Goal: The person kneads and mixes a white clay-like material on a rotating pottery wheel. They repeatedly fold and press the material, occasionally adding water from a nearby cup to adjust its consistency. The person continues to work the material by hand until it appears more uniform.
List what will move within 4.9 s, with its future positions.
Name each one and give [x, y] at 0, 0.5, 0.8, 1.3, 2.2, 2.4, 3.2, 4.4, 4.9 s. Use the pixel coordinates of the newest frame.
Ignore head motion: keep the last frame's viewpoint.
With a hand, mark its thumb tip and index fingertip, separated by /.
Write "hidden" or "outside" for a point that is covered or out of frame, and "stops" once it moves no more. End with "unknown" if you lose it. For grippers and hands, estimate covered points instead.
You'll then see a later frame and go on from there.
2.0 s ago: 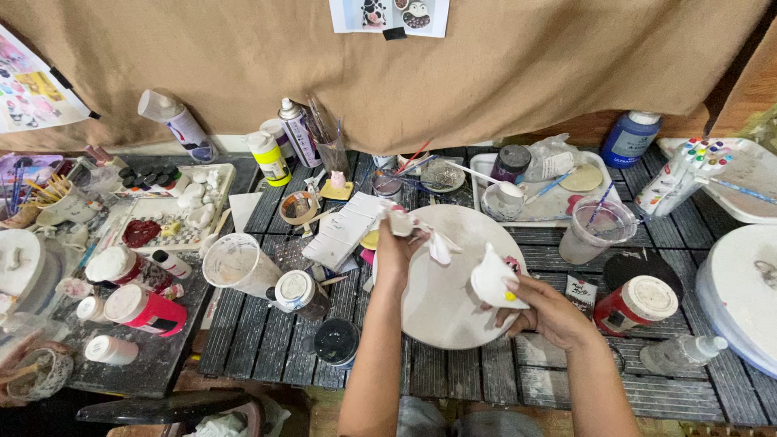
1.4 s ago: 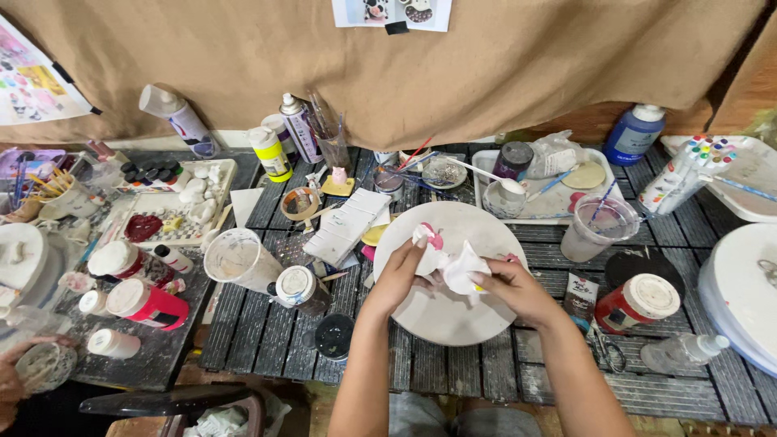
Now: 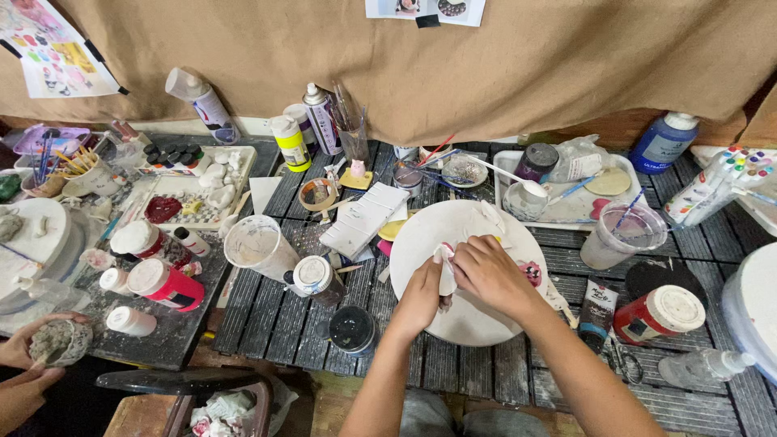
white clay lump with pink spot: [446, 271] [452, 272] [462, 266] [434, 258] [457, 256] [462, 263] [449, 253] [451, 267] [452, 270]
left hand: [438, 256]/[454, 274] [447, 262]/[455, 266] [443, 255]/[467, 263] [415, 246]/[448, 241] [439, 257]/[454, 242] [435, 251]/[465, 257] [431, 244]/[457, 247] [435, 254]/[458, 258] [442, 256]/[441, 251]
right hand: [452, 270]/[457, 262] [457, 263]/[464, 258] [476, 248]/[474, 251] [503, 236]/[504, 236] [474, 248]/[479, 251] [491, 246]/[485, 256] [483, 233]/[495, 229] [474, 261]/[488, 249] [463, 271]/[465, 262]

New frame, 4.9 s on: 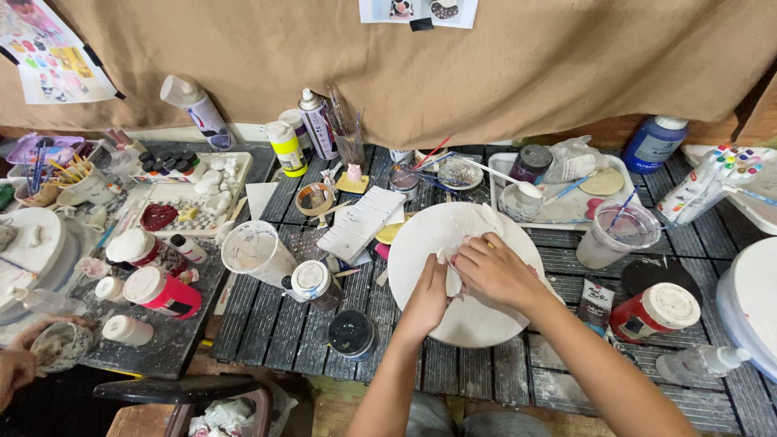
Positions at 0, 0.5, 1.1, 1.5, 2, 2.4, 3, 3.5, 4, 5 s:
white clay lump with pink spot: [450, 273] [453, 276] [454, 275] [448, 282] [422, 250] [427, 250] [424, 242] [423, 245] stops
flat white clay piece with yellow spot: [483, 223] [483, 223] [483, 223] [483, 223] [483, 223] [483, 223] [483, 223] [488, 237] [494, 236] [477, 256]
pink-stained clay scrap: hidden hidden hidden hidden hidden hidden hidden hidden [497, 207] [549, 230]
left hand: [440, 260]/[439, 254] [440, 261]/[441, 255] [442, 261]/[440, 254] [435, 262]/[456, 275] [421, 256]/[417, 244] [436, 263]/[416, 238] [461, 269]/[458, 262] [459, 257]/[454, 247] [457, 252]/[456, 241] [476, 264]/[465, 249]
right hand: [461, 275]/[463, 266] [461, 276]/[465, 265] [463, 276]/[467, 268] [497, 245]/[503, 240] [495, 229]/[499, 224] [465, 249]/[474, 231] [502, 213]/[508, 211] [495, 225]/[503, 224] [497, 220]/[502, 229] [553, 233]/[542, 222]

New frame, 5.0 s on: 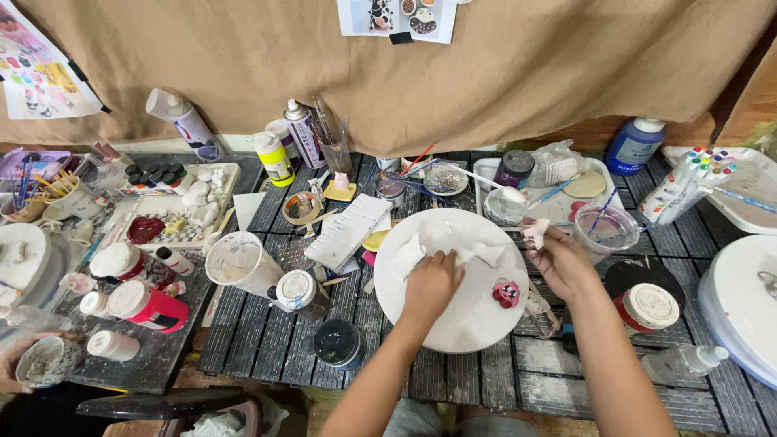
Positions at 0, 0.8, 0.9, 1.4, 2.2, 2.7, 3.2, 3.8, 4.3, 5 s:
white clay lump with pink spot: [409, 254] [408, 254] [408, 252] [404, 252] [404, 252] [408, 250] [420, 263] [445, 276] [433, 243] [431, 250]
flat white clay piece with yellow spot: [459, 259] [438, 288] stops
pink-stained clay scrap: [534, 231] [485, 252] [486, 248] [490, 234] [449, 215] [479, 242] [521, 281] [580, 339] [569, 331] [553, 315]
left hand: [463, 267]/[452, 251] [420, 278]/[407, 267] [425, 286]/[410, 267] [445, 291]/[437, 272] [425, 274]/[420, 267] [419, 262]/[398, 243] [403, 246]/[424, 255] [427, 261]/[448, 271] [434, 244]/[427, 240] [507, 284]/[527, 275]
right hand: [537, 234]/[527, 223] [488, 268]/[487, 244] [491, 266]/[490, 242] [498, 224]/[493, 231] [442, 222]/[459, 220] [446, 207]/[454, 206] [512, 256]/[515, 260] [576, 317]/[560, 299] [571, 320]/[559, 305] [573, 295]/[556, 300]

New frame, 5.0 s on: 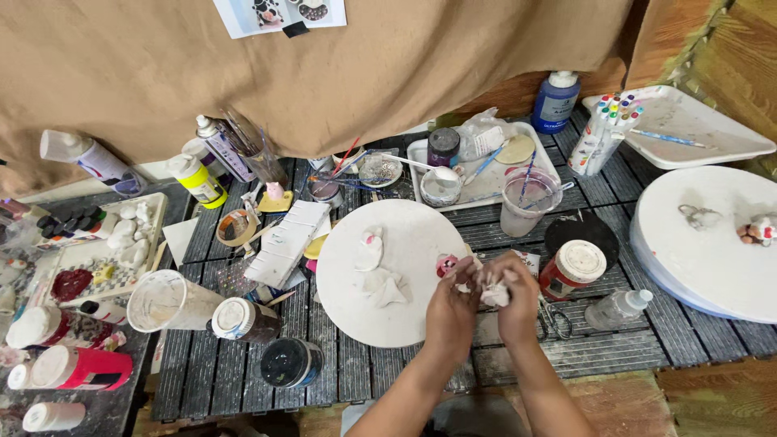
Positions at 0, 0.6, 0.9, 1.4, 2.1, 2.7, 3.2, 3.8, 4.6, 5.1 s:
pink-stained clay scrap: [494, 293] [464, 291] [452, 285] [451, 284] [473, 292] [470, 322] [495, 302] [489, 295] [481, 283] [481, 283]
left hand: [446, 270]/[465, 257] [448, 274]/[470, 262] [440, 269]/[450, 253] [403, 293]/[433, 249] [465, 304]/[462, 283] [469, 328]/[471, 315] [448, 324]/[437, 281] [375, 312]/[359, 282] [350, 301]/[342, 278] [344, 293]/[341, 275]
right hand: [508, 270]/[494, 277] [480, 276]/[479, 236] [467, 306]/[468, 281] [458, 299]/[458, 278] [478, 295]/[478, 287] [479, 333]/[474, 315] [503, 314]/[502, 302] [480, 291]/[478, 282] [374, 272]/[392, 234] [357, 273]/[380, 222]

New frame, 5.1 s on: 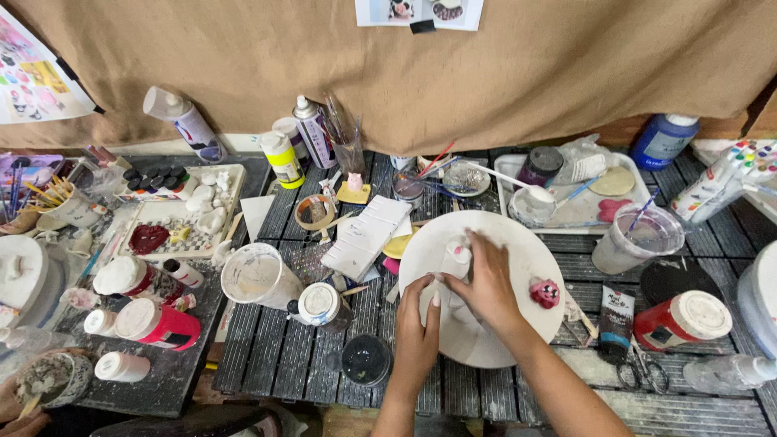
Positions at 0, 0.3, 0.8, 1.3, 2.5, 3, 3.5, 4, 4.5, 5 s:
white clay lump with pink spot: [456, 257] [453, 257] [438, 255] [420, 258] [491, 286] [460, 275] [480, 279] [461, 281] [488, 295] [488, 273]
left hand: [434, 296]/[430, 276] [441, 289]/[432, 268] [438, 285]/[417, 260] [436, 282]/[402, 256] [470, 265]/[480, 270] [445, 261]/[472, 279] [477, 279]/[476, 264] [451, 270]/[472, 262] [493, 291]/[486, 269] [463, 270]/[453, 252]
right hand: [439, 278]/[469, 230] [441, 278]/[472, 243] [441, 280]/[447, 240] [432, 261]/[432, 248] [501, 285]/[494, 292] [492, 278]/[499, 265] [488, 275]/[481, 284] [498, 279]/[503, 273] [489, 275]/[475, 290] [505, 263]/[489, 278]

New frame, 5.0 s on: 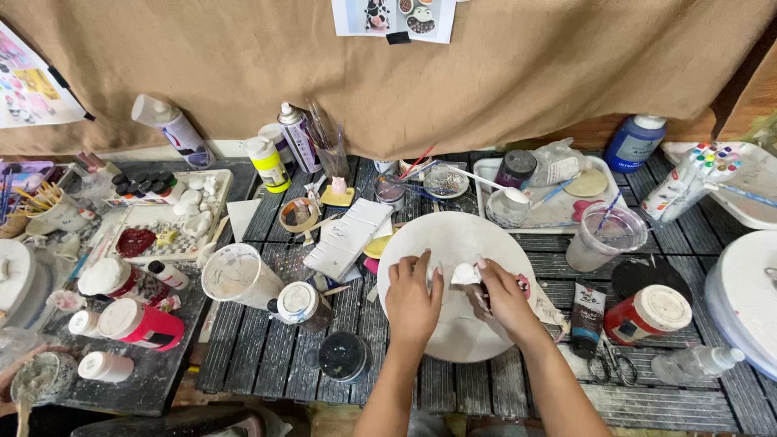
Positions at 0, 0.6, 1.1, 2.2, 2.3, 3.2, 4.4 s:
white clay lump with pink spot: [466, 274] [460, 289] [453, 287] [439, 279] [444, 280] [468, 286] [470, 284]
left hand: [440, 271]/[432, 254] [446, 273]/[468, 291] [447, 277]/[457, 299] [451, 290]/[440, 275] [454, 294]/[440, 272] [472, 305]/[454, 288] [429, 306]/[426, 290]
right hand: [482, 264]/[468, 279] [465, 295]/[464, 281] [477, 280]/[478, 258] [475, 277]/[482, 277] [470, 281]/[477, 267] [473, 282]/[462, 281] [474, 294]/[477, 274]

